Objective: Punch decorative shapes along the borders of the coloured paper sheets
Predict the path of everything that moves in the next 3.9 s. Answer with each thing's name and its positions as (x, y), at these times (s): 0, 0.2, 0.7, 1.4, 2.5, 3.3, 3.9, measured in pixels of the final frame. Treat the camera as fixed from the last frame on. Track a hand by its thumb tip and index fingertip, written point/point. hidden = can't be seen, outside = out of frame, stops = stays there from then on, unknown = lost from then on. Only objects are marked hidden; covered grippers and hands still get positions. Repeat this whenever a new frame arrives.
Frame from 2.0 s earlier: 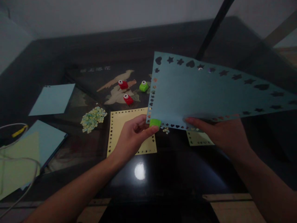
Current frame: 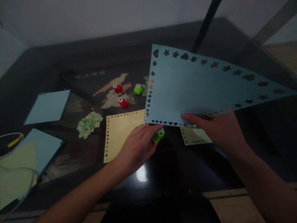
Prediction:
blue paper sheet with punched border: (195, 88) (194, 88) (196, 87) (239, 53) (248, 93) (225, 105) (212, 109)
green craft punch: (158, 135) (158, 135) (156, 130) (150, 122) (175, 88) (178, 86) (178, 86)
left hand: (155, 142)/(163, 129) (156, 141)/(160, 128) (156, 130)/(157, 129) (147, 117)/(155, 114) (177, 92)/(178, 87) (194, 107)/(190, 107) (186, 115)/(186, 113)
right hand: (183, 115)/(184, 111) (183, 114)/(183, 111) (184, 113)/(185, 113) (218, 90)/(216, 86) (255, 103)/(247, 101) (232, 113)/(228, 107) (235, 110)/(232, 104)

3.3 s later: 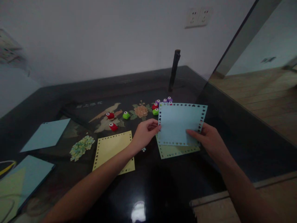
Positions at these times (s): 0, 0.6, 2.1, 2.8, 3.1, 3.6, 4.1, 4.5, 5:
blue paper sheet with punched border: (181, 125) (173, 128) (174, 137) (155, 143) stops
yellow paper sheet with punched border: (114, 152) (114, 152) (114, 152) (114, 152) (114, 152) (114, 152) (114, 152) (113, 155) (111, 133)
left hand: (162, 127)/(161, 127) (158, 133)/(158, 132) (160, 143)/(162, 140) (104, 140)/(109, 135) (112, 148)/(109, 135) (112, 150)/(109, 137) (112, 150)/(109, 136) (103, 143)/(108, 133) (82, 132)/(96, 129)
right hand: (187, 130)/(188, 125) (191, 127)/(190, 124) (189, 133)/(187, 124) (171, 132)/(169, 130) (134, 142)/(132, 135) (129, 143)/(129, 132) (129, 143)/(128, 132) (128, 139)/(128, 136) (129, 126)/(134, 119)

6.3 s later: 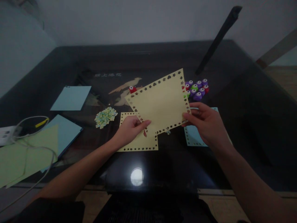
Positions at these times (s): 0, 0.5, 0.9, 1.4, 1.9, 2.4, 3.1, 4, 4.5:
yellow paper sheet with punched border: (161, 103) (160, 104) (158, 106) (157, 107) (116, 79) (103, 75) (110, 77) (86, 67) (116, 82)
green craft punch: (150, 93) (150, 93) (150, 93) (150, 93) (150, 93) (150, 93) (150, 93) (152, 93) (167, 107)
left hand: (150, 122)/(144, 134) (149, 123)/(144, 136) (148, 125)/(142, 139) (148, 128)/(141, 142) (124, 103)/(124, 112) (116, 97)/(119, 108) (120, 100)/(125, 113) (106, 93)/(112, 102) (128, 105)/(131, 113)
right hand: (182, 114)/(184, 108) (181, 115)/(182, 111) (182, 115)/(182, 110) (179, 116)/(180, 111) (181, 111)/(179, 111) (156, 106)/(155, 107) (137, 104)/(140, 101) (150, 96)/(154, 92) (163, 115)/(166, 104)

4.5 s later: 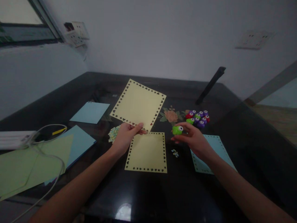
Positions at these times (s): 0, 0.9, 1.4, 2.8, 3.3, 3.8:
yellow paper sheet with punched border: (139, 105) (165, 121) (167, 119) hidden (157, 128) hidden
green craft punch: (177, 130) (185, 152) (185, 153) stops
left hand: (144, 125)/(145, 131) (169, 148)/(170, 160) (170, 148)/(171, 161) unknown
right hand: (173, 136)/(175, 128) (186, 156)/(182, 148) (185, 158)/(182, 151) (181, 166)/(181, 152) (182, 163)/(182, 153) (182, 162)/(182, 153)

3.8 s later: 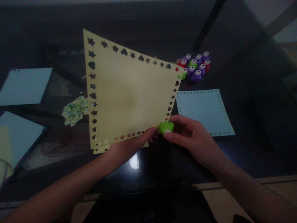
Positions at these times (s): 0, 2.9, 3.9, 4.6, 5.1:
yellow paper sheet with punched border: hidden (128, 90) (123, 91) (120, 87) (121, 89)
green craft punch: (166, 128) (166, 127) (175, 119) (174, 118) (180, 113)
right hand: (163, 136)/(164, 124) (162, 135)/(161, 122) (183, 112)/(167, 118) (176, 118)/(169, 117) (178, 118)/(175, 109)

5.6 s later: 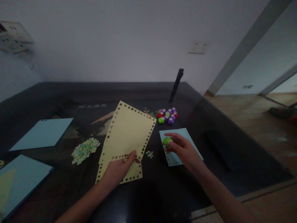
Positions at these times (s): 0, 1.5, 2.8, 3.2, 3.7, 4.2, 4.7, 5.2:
yellow paper sheet with punched border: (129, 136) (157, 134) (180, 143) (179, 143) (180, 143) (178, 146) stops
green craft punch: (168, 142) (179, 120) stops
left hand: (135, 152)/(138, 164) (140, 141)/(137, 148) (167, 148)/(169, 146) (167, 150)/(169, 147) (167, 149)/(169, 147) (167, 153)/(169, 147) (119, 132)/(122, 129) (112, 139)/(115, 135)
right hand: (168, 142)/(165, 136) (169, 133)/(169, 134) (189, 139)/(188, 134) (189, 141)/(188, 133) (190, 139)/(189, 132) (189, 141)/(189, 133) (187, 139)/(186, 136) (153, 148)/(151, 145)

